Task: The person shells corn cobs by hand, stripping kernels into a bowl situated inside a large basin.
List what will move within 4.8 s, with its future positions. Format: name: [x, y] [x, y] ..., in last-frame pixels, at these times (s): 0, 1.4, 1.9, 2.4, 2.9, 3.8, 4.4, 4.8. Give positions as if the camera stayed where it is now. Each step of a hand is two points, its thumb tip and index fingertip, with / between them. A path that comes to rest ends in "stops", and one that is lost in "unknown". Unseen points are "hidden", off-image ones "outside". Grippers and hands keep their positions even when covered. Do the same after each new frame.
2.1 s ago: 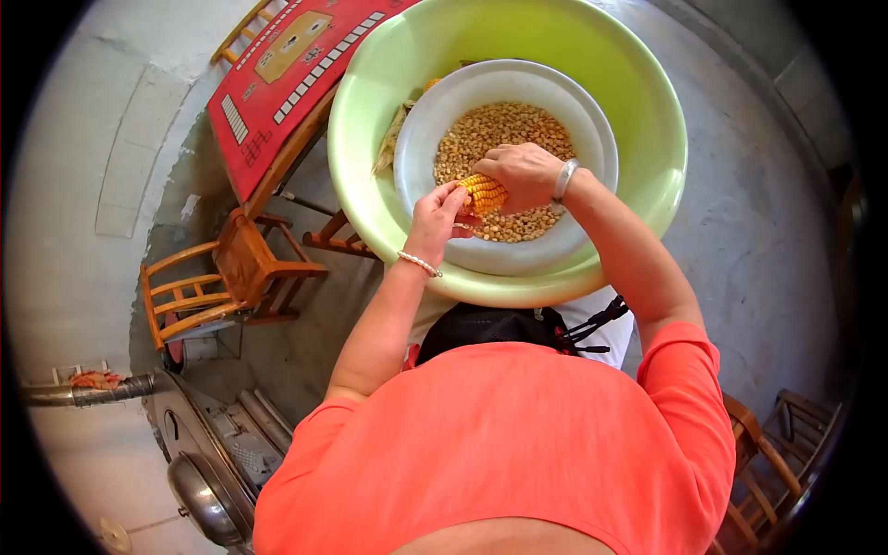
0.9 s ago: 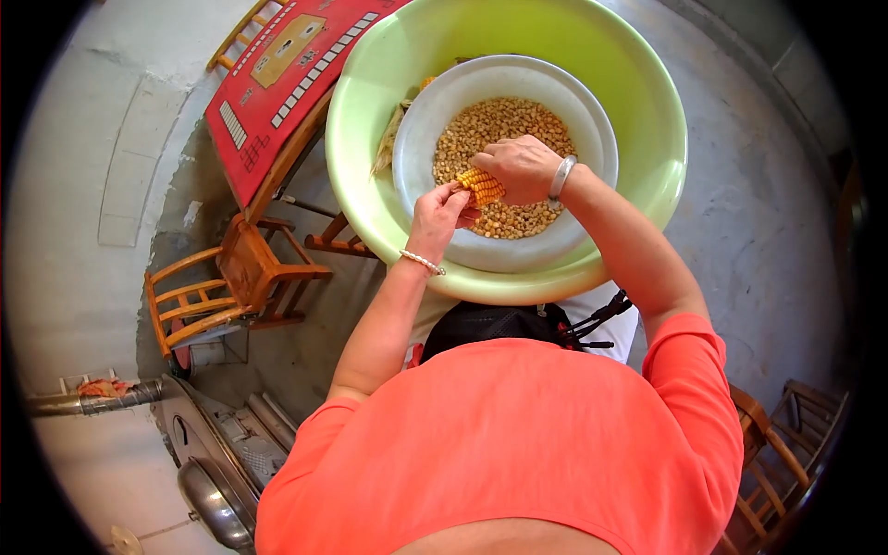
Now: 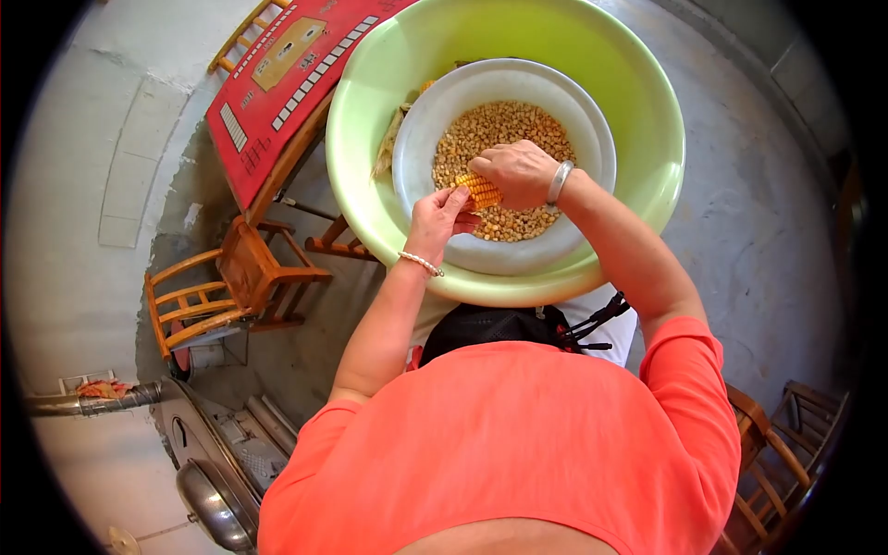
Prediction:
left hand: [463, 186]/[473, 195] [460, 185]/[471, 199] [459, 191]/[469, 197] [461, 189]/[465, 193] [460, 194]/[455, 185] [468, 195]/[464, 195] [471, 197]/[466, 191] [471, 196]/[466, 187]
right hand: [503, 191]/[487, 175] [503, 197]/[483, 175] [506, 194]/[484, 177] [502, 204]/[483, 179] [505, 214]/[483, 181] [505, 197]/[490, 181] [509, 201]/[492, 182] [503, 204]/[487, 178]

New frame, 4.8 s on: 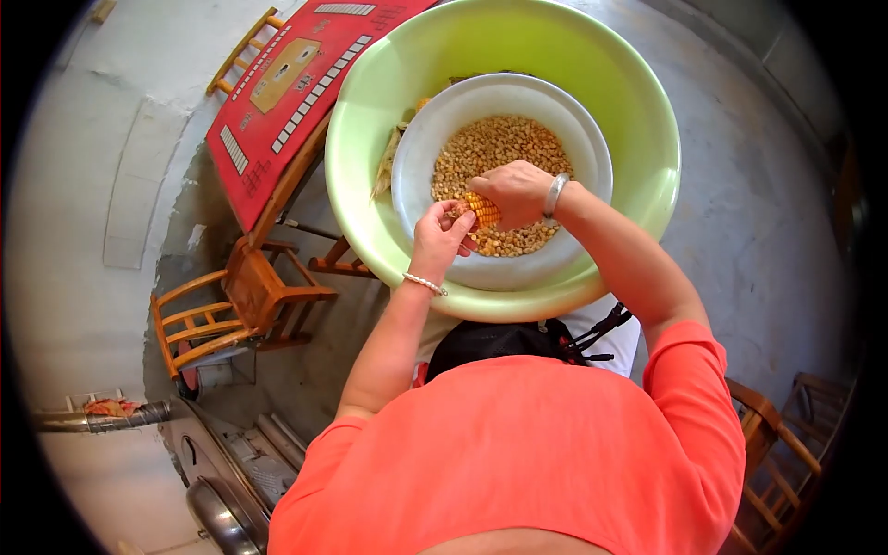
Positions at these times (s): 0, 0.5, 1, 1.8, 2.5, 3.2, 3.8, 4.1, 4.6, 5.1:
left hand: [470, 214]/[464, 206] [461, 205]/[457, 203] [465, 207]/[463, 210] [458, 207]/[460, 207] [467, 206]/[465, 214] [466, 210]/[467, 217] [465, 210]/[465, 212] [467, 213]/[467, 208] [449, 204]/[454, 207] [458, 207]/[459, 209]

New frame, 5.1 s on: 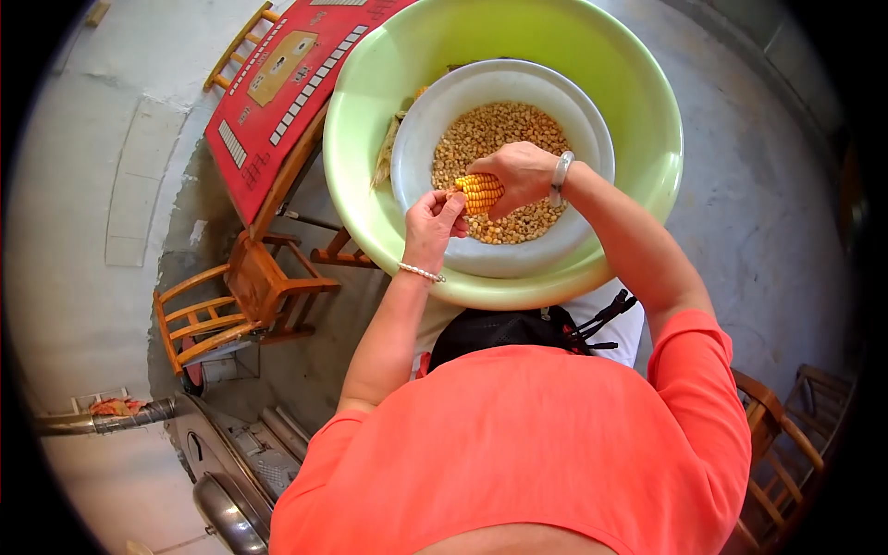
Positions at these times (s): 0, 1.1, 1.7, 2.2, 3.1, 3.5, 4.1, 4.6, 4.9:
yellow corn cob: [480, 191] [478, 189] [481, 191] [472, 193] [472, 190] [488, 196] [515, 217] [518, 213] [502, 213]
left hand: [458, 193]/[459, 196] [461, 196]/[458, 188] [454, 187]/[453, 203] [450, 191]/[453, 206] [444, 185]/[446, 177] [458, 181]/[460, 179] [493, 195]/[497, 194] [484, 209]/[478, 205] [441, 234]/[439, 239]
right hand: [498, 214]/[476, 177] [499, 210]/[480, 174] [497, 210]/[478, 181] [493, 217]/[481, 194] [495, 198]/[486, 175] [506, 208]/[501, 185] [531, 269]/[522, 227] [533, 242]/[512, 193] [517, 235]/[491, 199]

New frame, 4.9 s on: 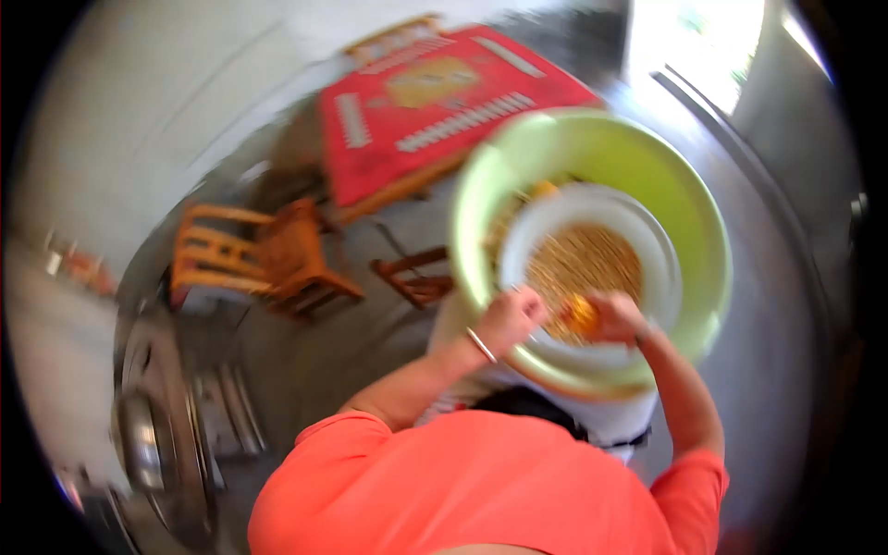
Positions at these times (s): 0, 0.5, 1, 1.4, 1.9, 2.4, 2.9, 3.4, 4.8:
yellow corn cob: [581, 314] [579, 305] [589, 276] [586, 276] [583, 275] [582, 277] [586, 272] [585, 273] [566, 304]
left hand: [541, 310]/[536, 313] [481, 352]/[474, 341] [190, 512]/[180, 524] [392, 419]/[394, 416] [422, 415]/[428, 414] [426, 418]/[428, 412] [426, 420]/[430, 418] [426, 419]/[427, 415] [552, 290]/[547, 291]
right hand: [585, 335]/[578, 300] [581, 326]/[567, 296] [585, 298]/[580, 262] unknown

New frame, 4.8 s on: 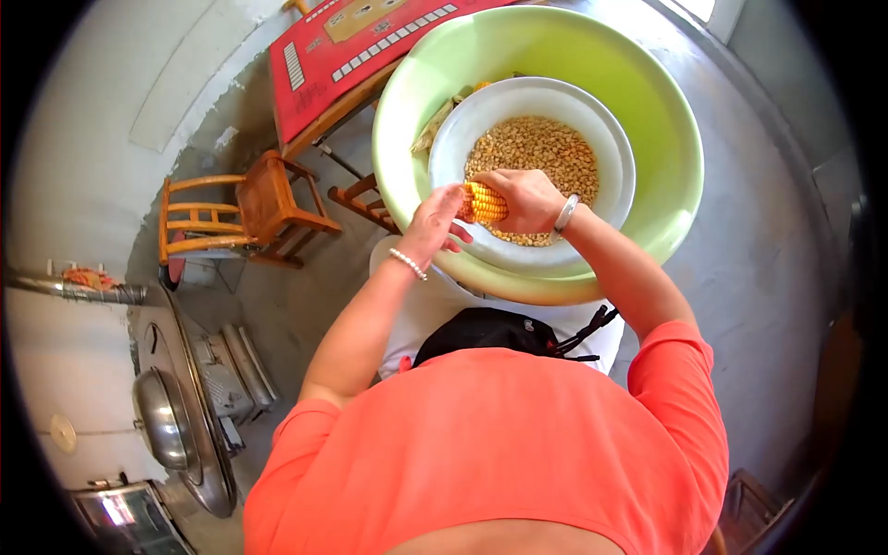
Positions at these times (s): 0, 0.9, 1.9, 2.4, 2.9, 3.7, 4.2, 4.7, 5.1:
yellow corn cob: [484, 203] [506, 183] [500, 210] [501, 208] [505, 199] stops
left hand: [457, 187]/[466, 191] [493, 178]/[491, 159] [493, 198]/[491, 201] [489, 202]/[493, 197] [495, 198]/[491, 184] [494, 192]/[495, 207] [492, 200]/[496, 197] [494, 204]/[493, 185] [496, 193]/[488, 189]
right hand: [496, 220]/[479, 180] [507, 200]/[502, 161] [513, 219]/[499, 192] [508, 223]/[494, 187] [513, 218]/[513, 188] [520, 212]/[514, 190] [519, 213]/[514, 192] [513, 217]/[515, 189] [513, 222]/[519, 193]

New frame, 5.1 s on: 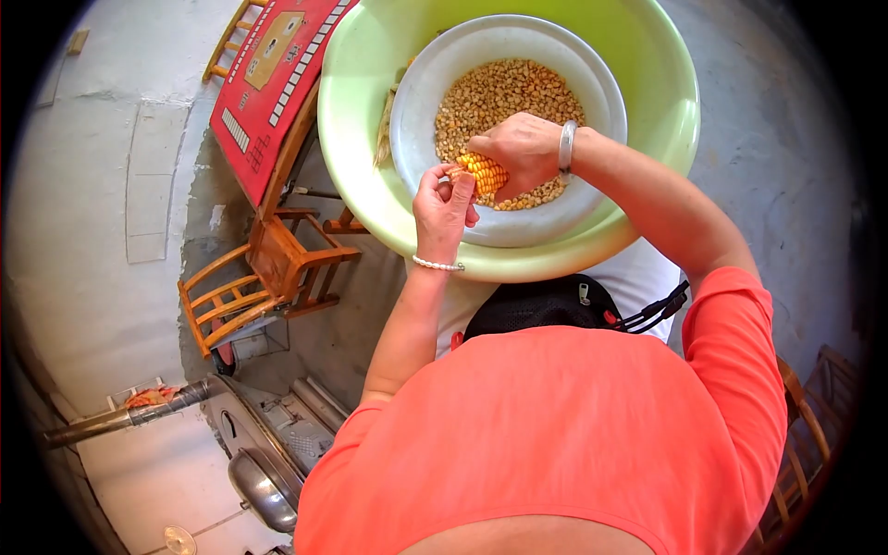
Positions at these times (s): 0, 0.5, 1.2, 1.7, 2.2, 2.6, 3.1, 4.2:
right hand: [502, 194]/[494, 158] [502, 196]/[494, 163] [504, 194]/[492, 159] [500, 193]/[466, 146] [504, 194]/[488, 158] [505, 193]/[487, 157] [510, 183]/[479, 147] [508, 199]/[489, 160]

